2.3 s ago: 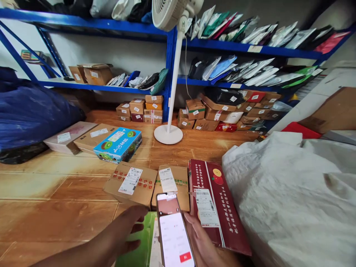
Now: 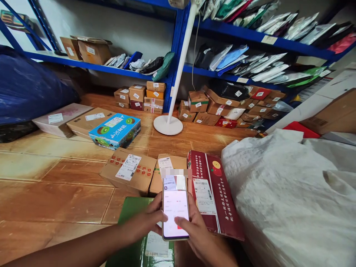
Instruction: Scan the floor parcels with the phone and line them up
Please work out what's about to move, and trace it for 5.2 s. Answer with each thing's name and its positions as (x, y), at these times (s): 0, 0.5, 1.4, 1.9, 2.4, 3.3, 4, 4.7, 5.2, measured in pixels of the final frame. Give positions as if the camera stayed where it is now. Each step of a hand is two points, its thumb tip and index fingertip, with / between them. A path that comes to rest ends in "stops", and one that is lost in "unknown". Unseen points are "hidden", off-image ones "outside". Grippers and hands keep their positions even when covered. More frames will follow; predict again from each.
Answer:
smartphone: (175, 208) (175, 216) (172, 222) (170, 224) (172, 226) (169, 197) (170, 195) (172, 197) (175, 208)
left hand: (166, 217)/(173, 194) (168, 223)/(171, 199) (164, 225)/(169, 199) (173, 233)/(168, 201) (162, 264)/(172, 199) (164, 216)/(166, 182) (164, 214)/(165, 180) (165, 216)/(166, 181) (167, 229)/(167, 189)
right hand: (174, 216)/(178, 192) (174, 204)/(175, 197) (180, 225)/(172, 203) (173, 246)/(171, 203) (178, 229)/(173, 203) (183, 188)/(169, 184) (184, 187)/(170, 183) (178, 182)/(172, 181) (181, 175)/(179, 176)

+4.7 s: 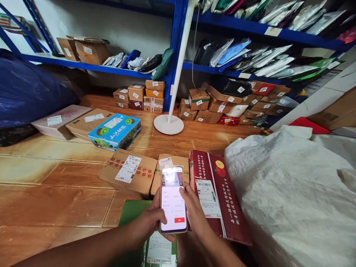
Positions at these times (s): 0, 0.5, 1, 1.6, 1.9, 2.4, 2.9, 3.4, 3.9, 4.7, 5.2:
smartphone: (173, 200) (177, 212) (174, 210) (172, 210) (171, 206) (171, 203) (172, 203) (173, 203) (174, 205) (175, 207) (175, 208)
left hand: (166, 222)/(167, 183) (168, 236)/(168, 191) (166, 233)/(172, 195) (163, 197)/(179, 195) (161, 194)/(177, 192) (162, 193)/(178, 191) (161, 194)/(179, 193) (162, 193)/(179, 192) (166, 195)/(179, 190) (166, 195)/(178, 192) (167, 196)/(181, 194)
right hand: (179, 185)/(174, 183) (182, 178)/(180, 178) (172, 199)/(174, 191) (187, 230)/(177, 196) (186, 222)/(185, 193) (184, 204)/(178, 190) (182, 207)/(179, 191) (183, 207)/(180, 191) (184, 192)/(178, 196) (185, 196)/(175, 196) (186, 199)/(175, 194)

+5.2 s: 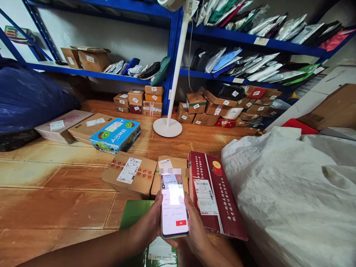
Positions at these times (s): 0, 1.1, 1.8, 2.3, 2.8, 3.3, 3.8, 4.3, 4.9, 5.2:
smartphone: (174, 205) (173, 201) (170, 186) (171, 185) (170, 183) (167, 180) (167, 181) (171, 193) (172, 196) (172, 196)
left hand: (167, 193)/(180, 192) (151, 226)/(152, 221) unknown
right hand: (184, 196)/(174, 192) (181, 187)/(165, 194) (181, 173)/(172, 173) (181, 173)/(172, 173) (180, 173)/(170, 172) (177, 170)/(167, 171) (178, 171)/(168, 171) (183, 180)/(173, 179) (185, 182)/(174, 181) (185, 182)/(174, 180)

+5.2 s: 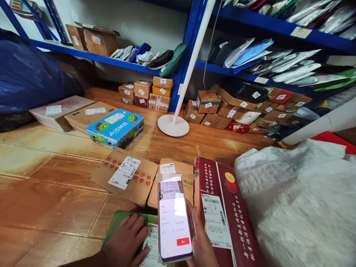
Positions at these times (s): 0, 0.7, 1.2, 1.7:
smartphone: (174, 220) (174, 216) (174, 207) (174, 209)
right hand: (195, 204)/(177, 195) (194, 201)/(177, 192) (194, 194)/(177, 187) (193, 195)/(176, 188)

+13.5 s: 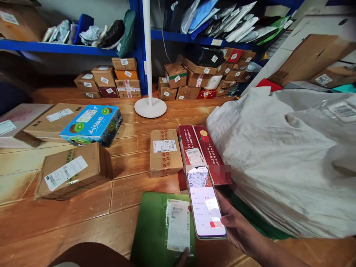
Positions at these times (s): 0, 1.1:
green box: (164, 231) (125, 211)

